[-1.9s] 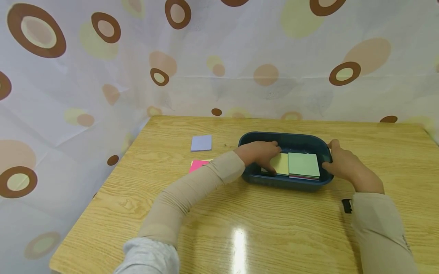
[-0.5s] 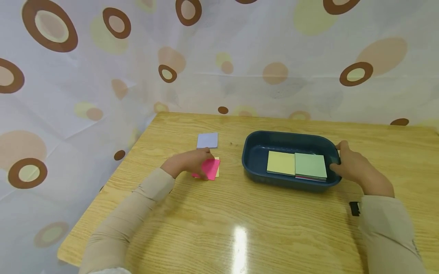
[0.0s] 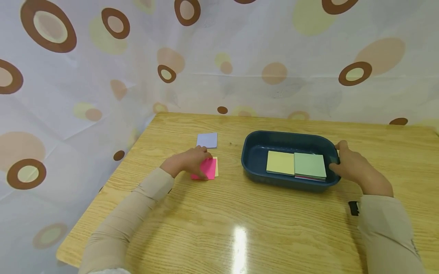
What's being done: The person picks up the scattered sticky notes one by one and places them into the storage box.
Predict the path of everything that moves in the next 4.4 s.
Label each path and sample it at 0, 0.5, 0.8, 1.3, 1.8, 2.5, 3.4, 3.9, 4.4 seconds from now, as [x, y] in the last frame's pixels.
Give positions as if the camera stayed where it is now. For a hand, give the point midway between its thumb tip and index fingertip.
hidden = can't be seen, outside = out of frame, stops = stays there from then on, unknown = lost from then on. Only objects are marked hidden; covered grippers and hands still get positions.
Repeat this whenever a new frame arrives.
pink sticky note pad: [207, 169] [210, 165] [212, 164] [212, 168] [212, 166] [210, 155] [277, 147] [285, 159] [286, 163]
left hand: [216, 168] [217, 167] [218, 166] [217, 169] [217, 166] [216, 153] [280, 148] [287, 159] [289, 162]

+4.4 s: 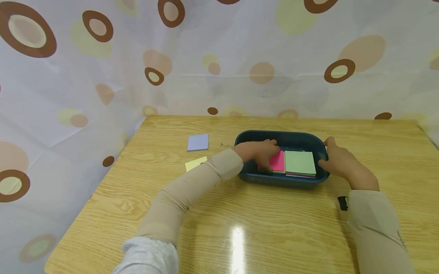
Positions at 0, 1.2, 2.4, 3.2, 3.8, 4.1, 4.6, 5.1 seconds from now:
yellow sticky note pad: [196, 164] [196, 164] [199, 168] [200, 170] [202, 171] [203, 170] [206, 168] [205, 166]
left hand: [279, 161] [275, 151] [207, 166] [209, 167] [211, 168] [213, 167] [215, 166] [214, 162]

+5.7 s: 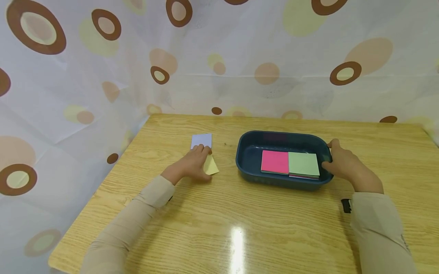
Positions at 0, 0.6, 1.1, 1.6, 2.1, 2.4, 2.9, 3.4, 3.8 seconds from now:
yellow sticky note pad: [211, 165] [232, 142] [273, 150] [279, 159] [279, 161] [280, 162] [279, 162] [275, 161] [275, 161]
left hand: [217, 164] [238, 142] [276, 149] [282, 159] [282, 161] [283, 162] [283, 160] [268, 137] [217, 133]

